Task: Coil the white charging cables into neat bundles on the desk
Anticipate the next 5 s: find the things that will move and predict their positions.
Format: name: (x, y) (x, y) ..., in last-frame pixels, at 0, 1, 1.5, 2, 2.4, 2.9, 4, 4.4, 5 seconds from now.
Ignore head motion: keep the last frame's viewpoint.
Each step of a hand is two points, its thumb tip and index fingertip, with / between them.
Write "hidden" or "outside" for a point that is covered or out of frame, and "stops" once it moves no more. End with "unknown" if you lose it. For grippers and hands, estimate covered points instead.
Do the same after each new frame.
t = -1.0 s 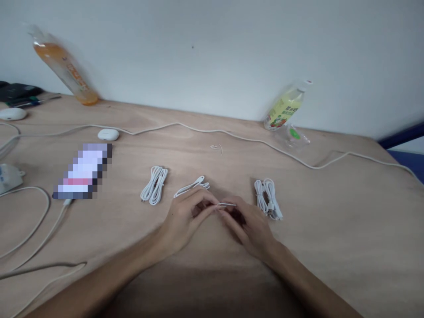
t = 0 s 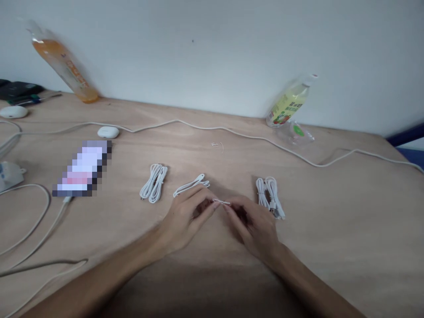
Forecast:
left hand: (217, 202)/(219, 208) (220, 203)/(216, 215) (220, 203)/(214, 215) (218, 201)/(216, 213) (218, 200)/(216, 211) (219, 198)/(216, 210) (217, 196)/(219, 198) (221, 200)/(220, 206) (223, 202)/(222, 210)
right hand: (228, 204)/(223, 208) (227, 207)/(219, 209) (228, 206)/(221, 210) (229, 202)/(222, 205) (228, 206)/(220, 208) (226, 203)/(220, 203) (227, 196)/(225, 192) (223, 200)/(224, 207) (224, 201)/(227, 207)

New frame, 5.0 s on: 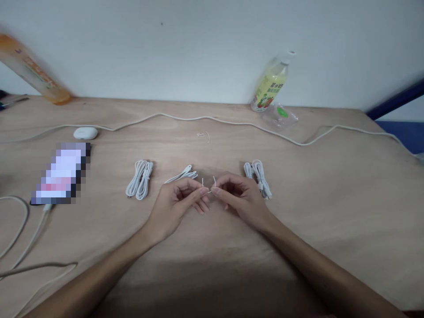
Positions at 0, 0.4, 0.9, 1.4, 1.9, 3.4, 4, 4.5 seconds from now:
left hand: (209, 190)/(208, 197) (207, 189)/(207, 195) (208, 188)/(207, 197) (208, 187)/(209, 192) (205, 186)/(206, 192) (218, 196)/(215, 207) (218, 198)/(214, 207) (216, 197)/(211, 203)

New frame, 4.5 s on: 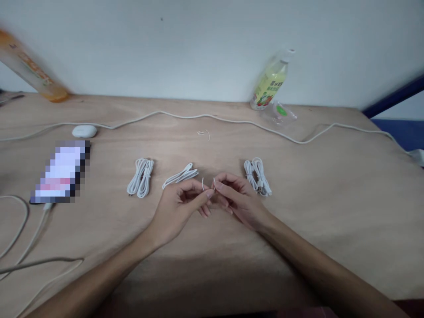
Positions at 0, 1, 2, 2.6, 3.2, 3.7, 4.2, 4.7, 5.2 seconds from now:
white twist tie: (209, 190) (217, 184) (216, 183) hidden hidden hidden hidden hidden hidden
folded white charging cable: (181, 175) (181, 175) (184, 177) (198, 186) (200, 189) (204, 192) (205, 189) (203, 194) (207, 192)
left hand: (217, 194)/(212, 200) (199, 183)/(201, 188) (188, 178)/(191, 167) (206, 180)/(206, 170) (196, 177)/(207, 173) (207, 186)/(209, 184) (203, 177)/(210, 178) (205, 179)/(210, 190) (205, 176)/(212, 179)
right hand: (214, 181)/(213, 189) (218, 177)/(223, 184) (212, 187)/(213, 191) (209, 175)/(209, 181) (205, 180)/(208, 187) (211, 179)/(214, 184) (207, 185)/(210, 169) (206, 186)/(205, 177) (210, 182)/(206, 170)

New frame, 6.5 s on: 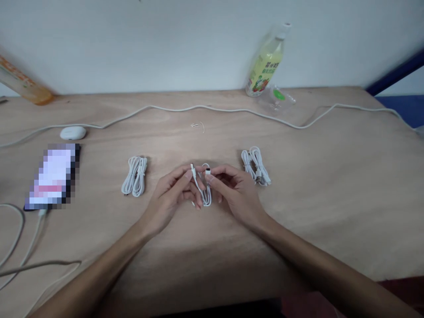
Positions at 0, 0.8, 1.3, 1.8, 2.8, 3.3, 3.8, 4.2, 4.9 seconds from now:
left hand: (197, 170)/(205, 175) (209, 179)/(204, 186) (211, 183)/(205, 182) (203, 178)/(200, 185) (203, 179)/(204, 178) (205, 180)/(203, 177) (206, 179)/(200, 176) (207, 181)/(200, 179) (204, 182)/(202, 181)
right hand: (203, 175)/(204, 181) (204, 175)/(207, 183) (204, 175)/(208, 184) (211, 174)/(211, 184) (205, 177)/(205, 187) (205, 175)/(205, 188) (203, 175)/(203, 180) stops

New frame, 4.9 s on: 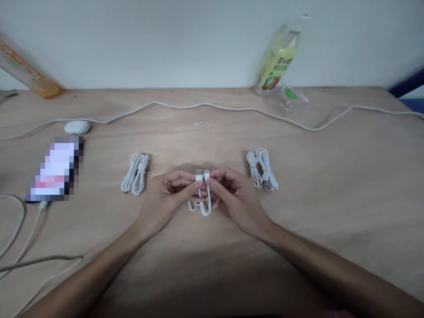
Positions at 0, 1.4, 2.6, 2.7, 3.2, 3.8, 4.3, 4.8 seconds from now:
left hand: (206, 183)/(204, 182) (210, 188)/(202, 182) (206, 184)/(202, 181) (207, 185)/(202, 182) (208, 186)/(203, 182) (211, 187)/(203, 183) (213, 188)/(203, 183) (213, 190)/(204, 184)

